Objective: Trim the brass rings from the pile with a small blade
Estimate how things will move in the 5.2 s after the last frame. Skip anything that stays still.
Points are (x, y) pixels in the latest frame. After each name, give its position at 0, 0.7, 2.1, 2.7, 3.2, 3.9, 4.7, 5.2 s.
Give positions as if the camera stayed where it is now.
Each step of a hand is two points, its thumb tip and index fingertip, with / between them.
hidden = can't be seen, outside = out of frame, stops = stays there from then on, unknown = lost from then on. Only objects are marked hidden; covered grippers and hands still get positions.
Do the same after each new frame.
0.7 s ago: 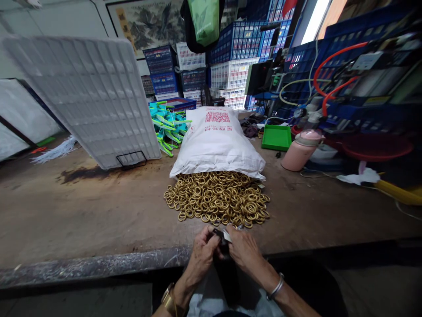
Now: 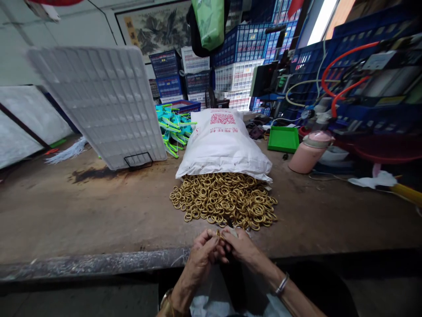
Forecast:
small knife with white-wrapped handle: (232, 231) (229, 233) (233, 231) (226, 240) (223, 236) (217, 225) (227, 236) (236, 225)
left hand: (218, 236)/(219, 241) (214, 234)/(211, 231) (220, 235)/(224, 243) (216, 236)/(218, 243) (218, 244)/(219, 251) (206, 239)/(209, 238) (204, 234)/(206, 238) unknown
right hand: (221, 232)/(223, 244) (220, 232)/(222, 241) (223, 231)/(226, 243) (230, 245)/(227, 249) (230, 242)/(224, 240) (226, 228)/(221, 224) (238, 242)/(228, 236) (228, 230)/(232, 236)

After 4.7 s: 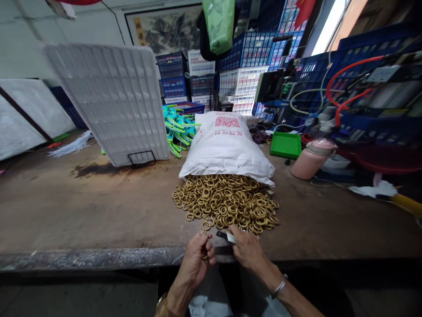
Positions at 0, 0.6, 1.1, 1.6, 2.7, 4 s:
small knife with white-wrapped handle: (228, 237) (239, 226) (238, 228) (239, 225) (236, 227) (227, 241)
brass ring: hidden (227, 232) (225, 233) (225, 234) (225, 237) (220, 240)
right hand: (239, 243)/(229, 237) (230, 231)/(234, 237) (228, 226)/(231, 236) (227, 226)/(231, 236) (226, 227)/(226, 239) (236, 247)/(227, 244)

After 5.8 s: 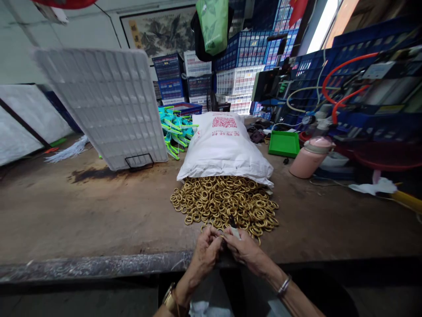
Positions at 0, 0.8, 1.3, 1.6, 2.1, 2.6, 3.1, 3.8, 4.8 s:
small knife with white-wrapped handle: (235, 231) (232, 230) (230, 231) (231, 233) (223, 243) (220, 235) (215, 229) (230, 228) (227, 228)
brass ring: (222, 236) (219, 236) (219, 237) (220, 238) (215, 242) (213, 248) hidden hidden hidden
bunch of brass rings: hidden hidden hidden hidden hidden (207, 271) (201, 262) hidden hidden
left hand: (223, 236)/(220, 239) (218, 233)/(217, 241) (218, 236)/(221, 247) (217, 237)/(219, 248) (217, 238)/(217, 247) (209, 246)/(217, 259) (203, 243)/(207, 245) (216, 230)/(217, 236) (214, 234)/(216, 245)
right hand: (222, 232)/(229, 239) (220, 230)/(226, 239) (220, 233)/(225, 240) (223, 232)/(225, 241) (232, 252)/(222, 246) (229, 240)/(221, 232) (225, 234)/(220, 229) (219, 226)/(221, 233) (218, 225)/(222, 237)

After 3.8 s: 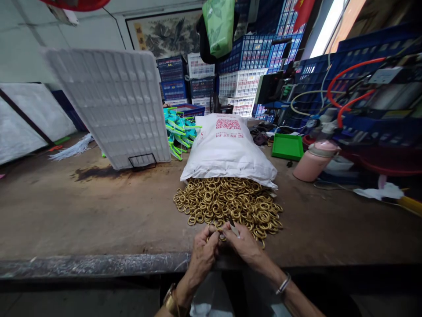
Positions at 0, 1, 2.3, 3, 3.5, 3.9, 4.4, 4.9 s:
small knife with white-wrapped handle: (234, 230) (231, 230) (222, 237) (225, 243) (229, 237) (229, 236) (225, 245) (222, 246)
left hand: (220, 231)/(221, 237) (219, 236)/(220, 246) (202, 237)/(205, 243) (216, 238)/(215, 245) (216, 241)/(219, 251) (215, 242)/(217, 250) (211, 238)/(213, 248) (214, 244)/(213, 255)
right hand: (223, 227)/(225, 235) (222, 227)/(226, 239) (230, 240)/(225, 236) (223, 242)/(222, 244) (220, 235)/(225, 244) (221, 234)/(222, 243) (225, 248)/(223, 254) (229, 252)/(222, 250)

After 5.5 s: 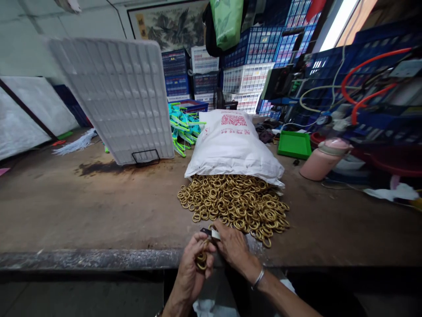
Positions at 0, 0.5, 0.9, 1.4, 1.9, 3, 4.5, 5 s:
small knife with white-wrapped handle: (213, 233) (224, 229) (234, 227) (240, 226) (242, 230) (241, 220) (247, 220) (241, 227)
brass ring: (216, 224) (216, 224) (223, 234) (232, 233) (234, 229) hidden hidden hidden
bunch of brass rings: (201, 260) (200, 250) hidden hidden hidden (225, 257) hidden (221, 247)
left hand: (203, 241)/(206, 240) (204, 233)/(204, 232) (222, 231)/(222, 236) (229, 231)/(229, 238) (228, 230)/(228, 237) (227, 235)/(232, 244) (230, 225)/(228, 232) (228, 228)/(225, 228)
right hand: (221, 238)/(214, 230) (220, 231)/(219, 234) (222, 231)/(227, 238) (230, 224)/(233, 235) (235, 227)/(235, 235) (250, 225)/(241, 216) (234, 220)/(238, 230) (229, 226)/(227, 229)

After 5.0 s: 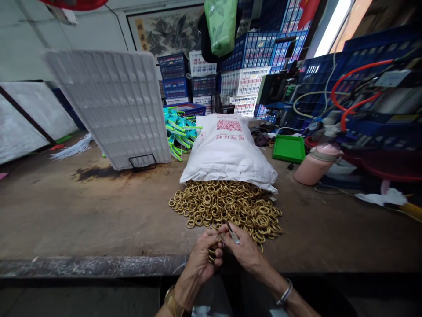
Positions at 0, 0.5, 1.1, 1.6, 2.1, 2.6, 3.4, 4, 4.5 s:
small knife with white-wrapped handle: (233, 234) (234, 230) (229, 238) (251, 231) (232, 238) (239, 234) (236, 235) (237, 240) (230, 243)
brass ring: hidden hidden hidden (241, 242) (235, 239) (230, 236) (224, 237) (225, 239) (221, 240)
left hand: (220, 235)/(218, 234) (219, 234)/(222, 246) (218, 233)/(219, 243) (215, 237)/(217, 246) (212, 237)/(216, 239) (219, 232)/(219, 232) (225, 237)/(224, 245) (221, 237)/(222, 247) (222, 237)/(221, 248)
right hand: (221, 233)/(220, 235) (222, 230)/(223, 238) (229, 240)/(226, 244) (252, 234)/(246, 235) (242, 245)/(232, 235) (238, 235)/(232, 235) (226, 234)/(228, 240) (230, 236)/(230, 246) (237, 252)/(227, 248)

